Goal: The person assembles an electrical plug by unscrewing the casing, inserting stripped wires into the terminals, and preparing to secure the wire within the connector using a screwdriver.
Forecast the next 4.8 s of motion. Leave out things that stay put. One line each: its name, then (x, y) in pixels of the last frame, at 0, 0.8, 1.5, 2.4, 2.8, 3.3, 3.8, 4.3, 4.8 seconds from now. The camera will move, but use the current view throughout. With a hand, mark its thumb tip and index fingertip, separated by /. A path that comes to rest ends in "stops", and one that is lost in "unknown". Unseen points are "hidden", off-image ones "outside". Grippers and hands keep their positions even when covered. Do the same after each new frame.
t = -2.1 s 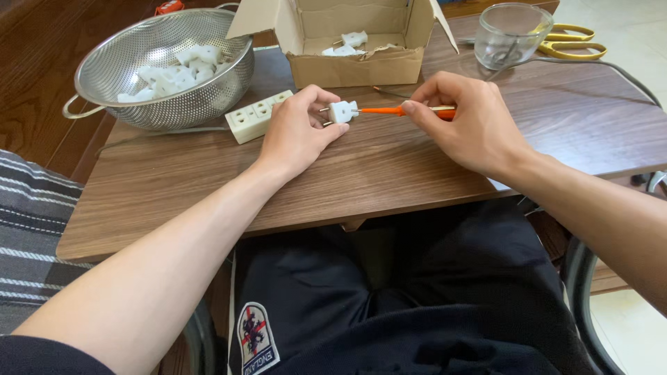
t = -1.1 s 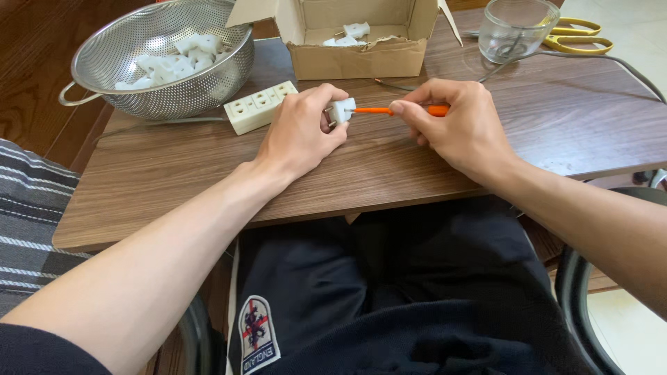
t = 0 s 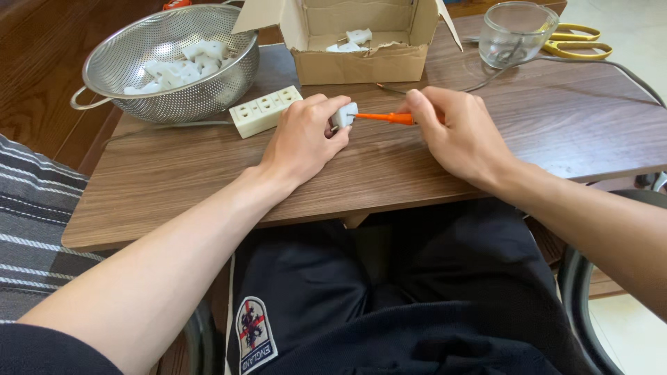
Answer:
right hand: (411, 98)/(403, 115) (413, 92)/(404, 94) (400, 105)/(407, 87) (413, 101)/(408, 94) (408, 109)/(411, 83) (413, 95)/(400, 111) (405, 109)/(399, 113) (406, 114)/(403, 113) (401, 119)/(399, 112)

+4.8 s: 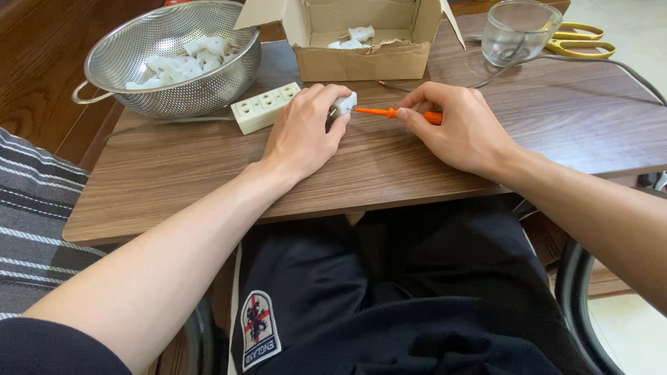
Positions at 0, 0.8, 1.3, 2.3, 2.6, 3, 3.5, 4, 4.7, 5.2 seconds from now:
orange screwdriver: (398, 114) (399, 111) (398, 112) (403, 112) (404, 110) (409, 106) (409, 106) (404, 91) stops
white plug casing half: (343, 103) (344, 100) (344, 99) (345, 102) (329, 85) (324, 82) (343, 101) (350, 103) (379, 130) (366, 124)
white plug casing half: (348, 104) (350, 102) (348, 101) (350, 104) (333, 88) (327, 84) (346, 102) (352, 104) (383, 126) (387, 118)
brass plug pin: hidden hidden hidden hidden hidden (306, 93) hidden hidden (361, 126) hidden
left hand: (345, 117)/(350, 95) (342, 106)/(349, 94) (341, 105)/(348, 91) (343, 118)/(348, 99) (321, 89)/(327, 75) (319, 90)/(324, 80) (332, 113)/(345, 105) (339, 115)/(349, 105) (368, 136)/(385, 118) (362, 131)/(373, 116)
right hand: (403, 116)/(401, 109) (408, 103)/(406, 104) (403, 114)/(397, 108) (410, 117)/(410, 108) (417, 120)/(416, 105) (422, 115)/(422, 103) (413, 119)/(407, 104) (413, 119)/(409, 105) (393, 135)/(388, 117) (399, 128)/(394, 114)

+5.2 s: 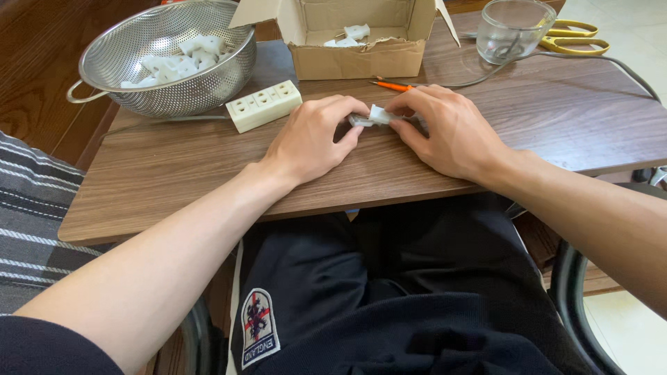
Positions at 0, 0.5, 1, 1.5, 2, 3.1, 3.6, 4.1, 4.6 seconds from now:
white plug casing half: (382, 116) (379, 116) (378, 119) (381, 119) (394, 110) (398, 118) (399, 114) (401, 111) (403, 107)
left hand: (358, 128)/(369, 114) (356, 129)/(363, 118) (357, 131)/(363, 124) (356, 131)/(358, 129) (355, 128)/(358, 126) (354, 127)/(357, 124) (355, 126)/(358, 124) (353, 118)/(356, 116) (354, 115)/(356, 113)
right hand: (395, 125)/(390, 112) (393, 122)/(390, 113) (394, 124)/(390, 115) (392, 132)/(391, 114) (400, 123)/(394, 107) (401, 125)/(393, 112) (387, 138)/(378, 133) (389, 136)/(378, 123) (388, 141)/(373, 123)

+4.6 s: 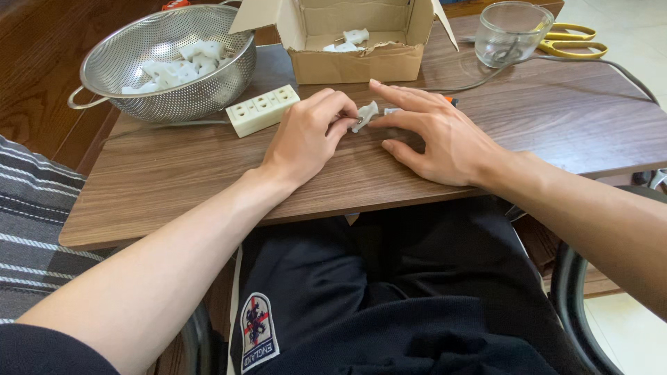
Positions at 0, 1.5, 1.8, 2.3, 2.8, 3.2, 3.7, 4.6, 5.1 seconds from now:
brass plug pin: (354, 118) (336, 112) (301, 80) (352, 99) (367, 118) (370, 113) (374, 107) (377, 110) (380, 107)
brass plug pin: hidden (377, 125) (377, 127) (377, 129) (379, 124) (379, 123) (384, 111) (382, 122) (385, 117)
left hand: (352, 120)/(355, 117) (367, 107)/(363, 100) (306, 81)/(308, 74) (355, 102)/(355, 91) (369, 124)/(374, 111) (364, 134)/(370, 123) (376, 114)/(382, 102) stops
right hand: (387, 145)/(372, 127) (392, 132)/(395, 131) (395, 126)/(401, 128) (392, 132)/(395, 130) (394, 126)/(397, 124) (395, 126)/(397, 125) (386, 121)/(387, 121) stops

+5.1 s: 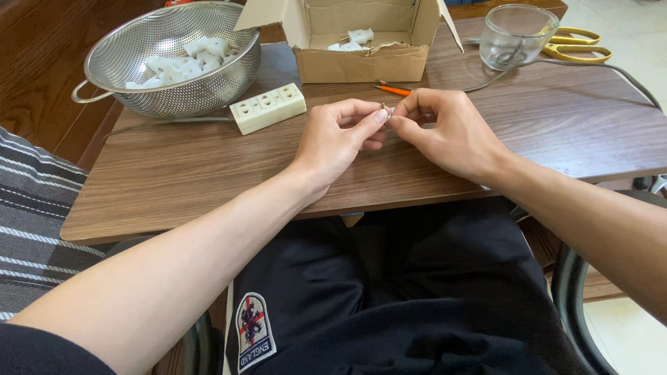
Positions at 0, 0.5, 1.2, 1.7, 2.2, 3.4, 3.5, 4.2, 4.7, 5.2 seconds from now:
orange screwdriver: (400, 92) (400, 92) (417, 97) (422, 102) (406, 90) (406, 93) (406, 94) (410, 90) (405, 93) (405, 97)
brass plug pin: (384, 107) (384, 110) (350, 89) (343, 86) (338, 83) stops
brass plug pin: (389, 117) (387, 124) (359, 134) stops
left hand: (385, 113)/(387, 107) (384, 114)/(387, 110) (353, 102)/(356, 89) (352, 98)/(353, 89) (347, 93)/(348, 87) stops
right hand: (393, 124)/(392, 123) (393, 129)/(393, 123) (425, 113)/(428, 100) (436, 107)/(441, 103) (426, 81)/(421, 87) (426, 80)/(424, 95) (425, 81)/(422, 95) (418, 77)/(416, 92) (414, 82)/(410, 96) (419, 81)/(412, 101)

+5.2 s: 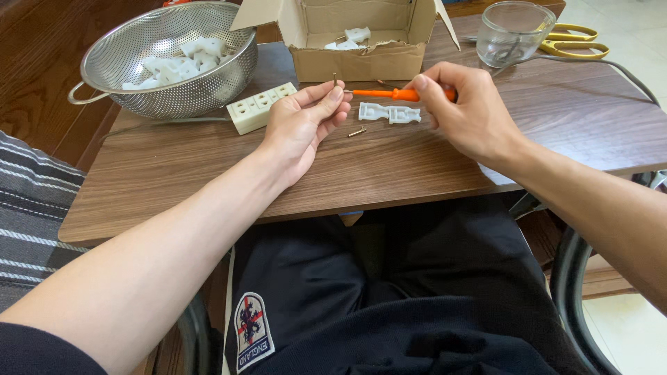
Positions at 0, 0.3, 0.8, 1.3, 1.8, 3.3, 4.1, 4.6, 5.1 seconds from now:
brass plug pin: (336, 80) (337, 79) (333, 79) (333, 79) (334, 79) (336, 79) (353, 89) (370, 104) (360, 104)
left hand: (343, 92)/(345, 85) (342, 92)/(343, 84) (341, 89)/(342, 84) (341, 90)/(341, 84) (341, 90)/(342, 84) (342, 91)/(343, 85) (357, 101)/(361, 95) (376, 115)/(379, 112) (359, 101)/(363, 102)
right hand: (416, 79)/(410, 99) (412, 83)/(408, 83) (423, 69)/(407, 89) (407, 87)/(413, 72) (420, 73)/(410, 84) (420, 69)/(417, 84) (430, 107)/(429, 96) (386, 126)/(381, 117) (380, 146)/(366, 133)

